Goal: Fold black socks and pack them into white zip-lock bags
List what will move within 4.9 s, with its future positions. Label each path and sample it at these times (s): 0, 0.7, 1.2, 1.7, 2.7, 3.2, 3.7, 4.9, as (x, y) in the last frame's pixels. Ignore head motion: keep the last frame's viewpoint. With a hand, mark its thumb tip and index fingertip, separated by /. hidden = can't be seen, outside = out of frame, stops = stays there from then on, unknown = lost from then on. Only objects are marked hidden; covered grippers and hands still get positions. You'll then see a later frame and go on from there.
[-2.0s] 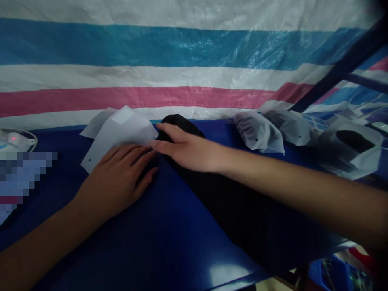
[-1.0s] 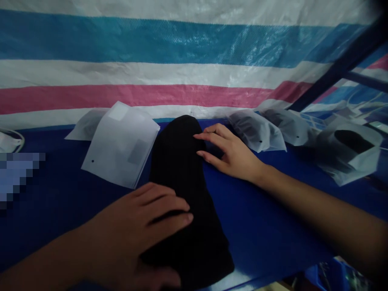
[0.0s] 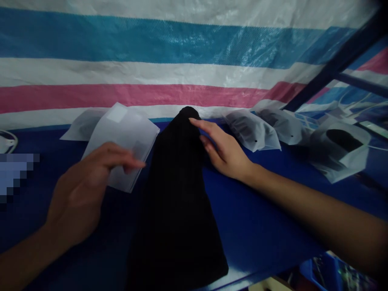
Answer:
black fabric garment with orange logo: (179, 198) (179, 196) (158, 188) (175, 166) (179, 169) (176, 173) (175, 176) (177, 188)
right hand: (205, 142)/(189, 121) (200, 146)/(196, 111) (187, 198)/(165, 172) (195, 161)/(184, 152) (198, 155)/(190, 150) (200, 152)/(198, 147) (200, 153)/(196, 142) (201, 151)/(202, 147)

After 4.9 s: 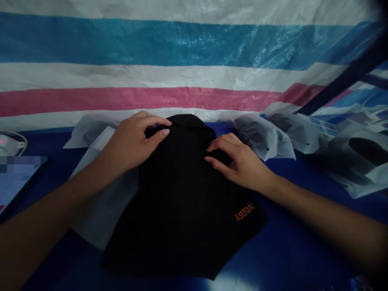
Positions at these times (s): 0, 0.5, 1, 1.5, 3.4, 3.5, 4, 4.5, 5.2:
black fabric garment with orange logo: (181, 198) (183, 199) (186, 195) (187, 185) (171, 179) (171, 176) (173, 178) (181, 176) (178, 175)
left hand: (168, 129)/(171, 125) (160, 132)/(160, 116) (157, 124)/(157, 115) (159, 137)/(159, 113) (163, 267)/(194, 232) (192, 290)/(207, 223) (237, 251)/(228, 191) (166, 212)/(179, 199) (167, 230)/(176, 202)
right hand: (208, 159)/(208, 155) (213, 145)/(213, 137) (213, 143)/(208, 128) (218, 137)/(219, 122) (174, 123)/(170, 123) (171, 140)/(165, 131) (171, 134)/(169, 118) (185, 229)/(187, 209) (190, 260)/(180, 208)

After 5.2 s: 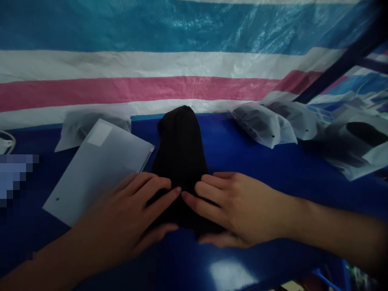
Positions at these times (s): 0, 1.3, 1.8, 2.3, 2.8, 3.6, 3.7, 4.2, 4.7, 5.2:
black fabric garment with orange logo: (180, 166) (183, 161) (181, 159) (181, 154) (179, 151) (181, 152) (180, 152) (181, 150) (179, 154) (179, 153)
left hand: (171, 220)/(179, 192) (150, 199)/(175, 186) (162, 212)/(177, 202) (162, 208)/(172, 194) (149, 189)/(167, 183) (157, 187)/(167, 177) (154, 186)/(168, 176) (158, 189)/(172, 175) (151, 193)/(168, 184) (163, 197)/(171, 178)
right hand: (196, 247)/(184, 198) (210, 201)/(198, 195) (206, 212)/(197, 198) (205, 188)/(196, 183) (202, 179)/(201, 177) (204, 194)/(198, 183) (205, 187)/(197, 179) (202, 172)/(198, 169) (204, 193)/(199, 182) (201, 178)/(197, 169)

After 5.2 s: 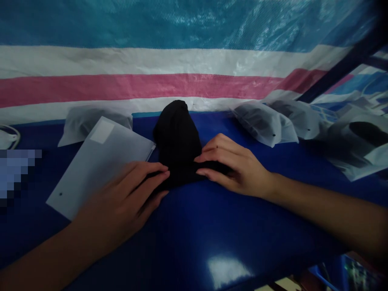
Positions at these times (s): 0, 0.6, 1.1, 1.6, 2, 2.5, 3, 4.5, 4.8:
black fabric garment with orange logo: (179, 150) (180, 151) (179, 151) (183, 155) (184, 159) (184, 160) (184, 161) (183, 173) (185, 177)
left hand: (163, 192)/(170, 174) (160, 191)/(173, 177) (159, 189)/(172, 171) (156, 189)/(179, 175) (164, 198)/(180, 174) (158, 192)/(179, 174) (157, 191)/(176, 171) (158, 195)/(172, 170) (170, 198)/(180, 169)
right hand: (201, 175)/(196, 165) (201, 183)/(197, 174) (203, 191)/(194, 176) (202, 194)/(194, 173) (203, 195)/(197, 179) (200, 199)/(194, 174) (200, 194)/(194, 169) (205, 205)/(191, 190) (201, 196)/(191, 177)

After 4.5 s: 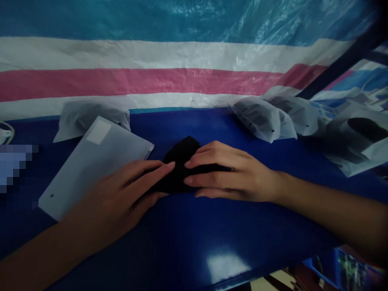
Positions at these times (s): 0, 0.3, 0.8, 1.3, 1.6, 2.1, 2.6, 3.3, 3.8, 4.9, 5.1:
black fabric garment with orange logo: (180, 168) (183, 173) (185, 179) (183, 175) (179, 173) (177, 184) (176, 199) (198, 138) (197, 142) stops
frosted white zip-lock bag: (95, 173) (95, 173) (95, 173) (95, 173) (95, 173) (95, 173) (95, 173) (97, 184) (98, 186) (102, 187) (102, 188)
left hand: (155, 191)/(170, 165) (167, 193)/(177, 164) (164, 190)/(176, 162) (160, 187)/(176, 158) (160, 187)/(174, 154) (161, 196)/(174, 156) (162, 200)/(176, 168) (147, 165)/(141, 151) (143, 167)/(145, 152) (142, 180)/(154, 153) (143, 181)/(153, 154)
right hand: (202, 200)/(188, 185) (198, 191)/(188, 173) (194, 207)/(184, 171) (190, 202)/(182, 159) (201, 184)/(177, 172) (200, 199)/(180, 178) (199, 216)/(192, 224) (198, 156)/(197, 131) (198, 160)/(195, 135) stops

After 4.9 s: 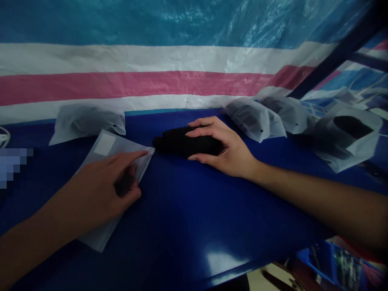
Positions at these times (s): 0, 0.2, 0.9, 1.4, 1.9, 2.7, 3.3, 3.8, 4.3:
black fabric garment with orange logo: (189, 142) (189, 142) (189, 143) (189, 148) (185, 159) (183, 167) (173, 162) (178, 144) (170, 160)
frosted white zip-lock bag: (97, 188) (96, 189) (111, 185) (110, 185) (118, 183) (132, 181) (137, 166) (140, 155) (155, 166)
left hand: (137, 180)/(149, 154) (138, 181)/(148, 155) (153, 182)/(150, 154) (138, 171)/(145, 145) unknown
right hand: (190, 162)/(187, 137) (190, 161)/(187, 137) (191, 161)/(187, 137) (192, 168)/(187, 142) (193, 183)/(183, 167) (181, 191)/(178, 169) (183, 191)/(175, 180) (189, 176)/(183, 163) (183, 193)/(177, 169)

